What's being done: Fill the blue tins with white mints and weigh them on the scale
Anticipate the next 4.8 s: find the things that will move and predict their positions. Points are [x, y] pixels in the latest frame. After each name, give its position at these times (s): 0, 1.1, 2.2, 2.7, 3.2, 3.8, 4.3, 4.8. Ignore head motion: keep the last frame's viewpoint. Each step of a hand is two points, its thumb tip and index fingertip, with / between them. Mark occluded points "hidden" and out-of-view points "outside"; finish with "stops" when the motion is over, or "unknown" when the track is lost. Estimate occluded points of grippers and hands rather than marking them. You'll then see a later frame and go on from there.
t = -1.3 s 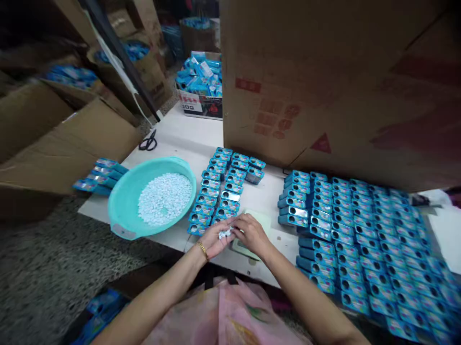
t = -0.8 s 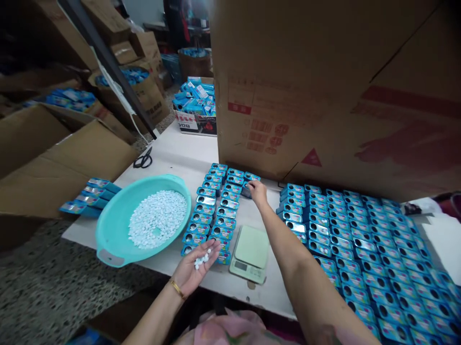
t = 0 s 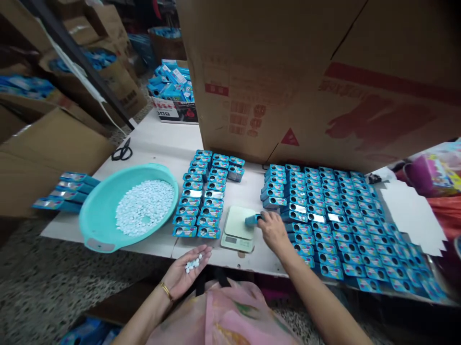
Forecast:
blue tin: [254, 219] [246, 229] [242, 227] [236, 185] [236, 179] stops
blue tin: [275, 202] [275, 202] [275, 202] [275, 202] [270, 199] [241, 225] [246, 226] [246, 226]
handful of white mints: [193, 264] [206, 285] [213, 264] [185, 272] [181, 273] [206, 268] [204, 284] [207, 278]
left hand: [199, 257]/[204, 246] [212, 283]/[218, 270] [216, 261]/[223, 253] [188, 266]/[194, 255] [186, 267]/[190, 256] [208, 263]/[215, 254] [209, 278]/[217, 265] [214, 275]/[223, 260]
right hand: [262, 224]/[258, 223] [214, 282]/[210, 275] [246, 231]/[244, 220] [241, 187]/[240, 180] [267, 199]/[266, 196] [244, 230]/[240, 228] [208, 286]/[209, 274] [221, 271]/[219, 266]

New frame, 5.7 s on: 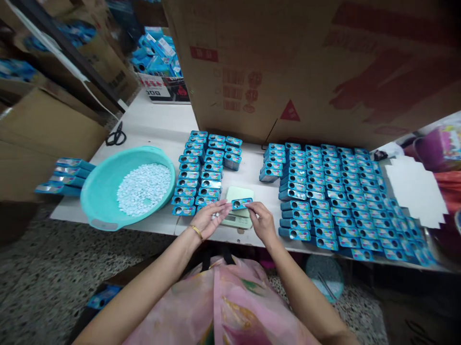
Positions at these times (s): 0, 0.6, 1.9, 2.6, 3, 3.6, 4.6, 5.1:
handful of white mints: [215, 217] hidden [211, 255] hidden hidden [210, 245] hidden hidden
left hand: [223, 208]/[225, 202] [217, 253]/[223, 238] [214, 237]/[221, 243] [209, 234]/[223, 237] [211, 235]/[225, 238] [209, 233]/[221, 232] [191, 226]/[205, 225] [161, 199]/[153, 193]
right hand: [254, 211]/[246, 206] [217, 254]/[216, 254] [220, 250]/[216, 249] [210, 258]/[205, 253] [212, 258]/[207, 254] [240, 208]/[237, 206] [243, 210]/[237, 205] [257, 233]/[253, 229]

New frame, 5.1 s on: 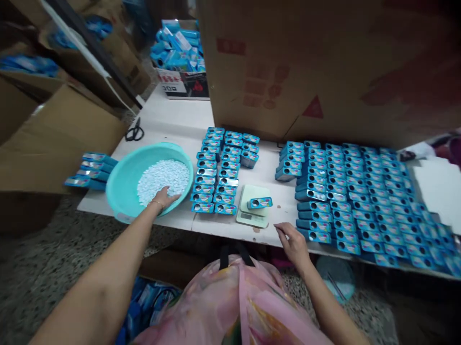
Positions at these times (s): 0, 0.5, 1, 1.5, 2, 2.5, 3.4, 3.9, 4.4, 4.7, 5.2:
blue tin: [260, 203] [260, 203] [260, 203] [260, 203] [260, 203] [260, 203] [250, 164] stops
blue tin: [288, 172] [288, 172] [288, 172] [288, 172] [288, 172] [288, 172] [288, 172] [283, 178] [264, 201] stops
handful of white mints: hidden hidden [225, 228] [235, 232] [228, 242] [230, 246] [201, 243] [213, 243] [230, 242] [228, 252] [235, 245]
right hand: [281, 232]/[275, 228] [283, 239]/[276, 235] [241, 217]/[234, 209] [254, 222]/[250, 217] [271, 207]/[266, 201] [246, 247]/[238, 239] [263, 168]/[259, 162] [288, 181]/[283, 180] [243, 233]/[240, 224] [231, 250]/[231, 244] [243, 243]/[238, 238]

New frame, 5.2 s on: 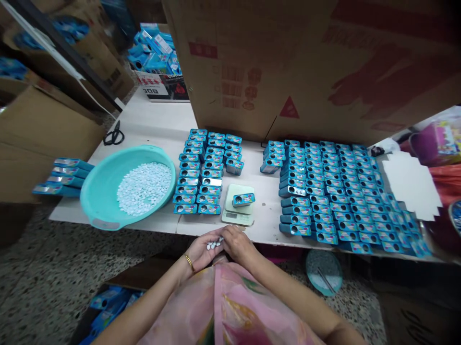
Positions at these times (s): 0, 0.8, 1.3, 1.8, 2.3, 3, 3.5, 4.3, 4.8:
blue tin: [243, 199] [234, 202] [232, 209] [235, 208] [243, 198] stops
handful of white mints: [215, 244] [212, 218] [217, 213] [219, 216] [213, 218] [202, 243] [212, 252] [197, 248] [198, 247]
left hand: [219, 239]/[226, 229] [213, 207]/[218, 206] [218, 201]/[223, 200] [221, 204]/[226, 203] [214, 211]/[218, 207] [206, 236]/[210, 230] [219, 245]/[224, 238] [202, 242]/[206, 237] [202, 240]/[206, 234]
right hand: [223, 241]/[219, 237] [241, 207]/[238, 194] [241, 214]/[235, 200] [242, 217]/[231, 206] [248, 202]/[249, 194] [250, 234]/[246, 234] [222, 247]/[219, 246] [262, 226]/[258, 221] [252, 207]/[256, 191]

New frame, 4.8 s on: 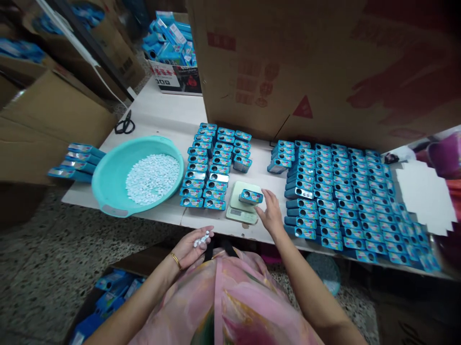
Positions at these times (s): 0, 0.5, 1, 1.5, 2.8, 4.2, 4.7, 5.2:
blue tin: [251, 196] [244, 179] [243, 170] stops
blue tin: [279, 165] [279, 165] [276, 164] [253, 190] [250, 196] [239, 199] [250, 195] [251, 195]
handful of white mints: [202, 241] [190, 237] [187, 237] [202, 235] [211, 243] [225, 204] [206, 215] [207, 239]
left hand: [207, 234]/[211, 228] [195, 231]/[199, 224] [192, 231]/[195, 223] [207, 230]/[210, 224] [215, 237]/[219, 232] [228, 193]/[233, 193] [207, 205]/[210, 205] [210, 230]/[216, 227]
right hand: [259, 206]/[263, 190] [249, 184]/[247, 174] [277, 167]/[275, 162] [259, 195]/[252, 192] [235, 235]/[231, 228] [249, 207]/[239, 195] [255, 199]/[257, 190] [229, 243]/[223, 239]

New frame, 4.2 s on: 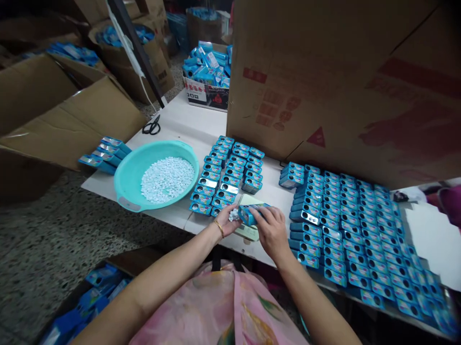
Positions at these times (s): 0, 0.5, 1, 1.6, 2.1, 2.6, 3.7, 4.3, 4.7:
blue tin: [251, 213] [259, 210] [260, 210] [260, 210] [271, 213] [287, 214] stops
pale green digital scale: [251, 218] [251, 218] [251, 218] [251, 217] [262, 219] [276, 220] stops
handful of white mints: [234, 215] [214, 223] [212, 247] [203, 249] [211, 245] [239, 237] [244, 240] [239, 253] [243, 252]
left hand: [238, 205]/[243, 206] [216, 213]/[220, 213] [215, 239]/[221, 237] [208, 241]/[213, 238] [215, 238]/[220, 235] [243, 229]/[247, 229] [248, 233]/[252, 234] [244, 248]/[249, 247] [250, 248]/[255, 246]
right hand: [259, 222]/[252, 209] [263, 215]/[266, 206] [234, 255]/[228, 250] [237, 234]/[233, 231] [241, 229]/[241, 221] [248, 239]/[245, 228] [288, 217]/[283, 210] [252, 257]/[247, 249] [256, 253]/[253, 249]

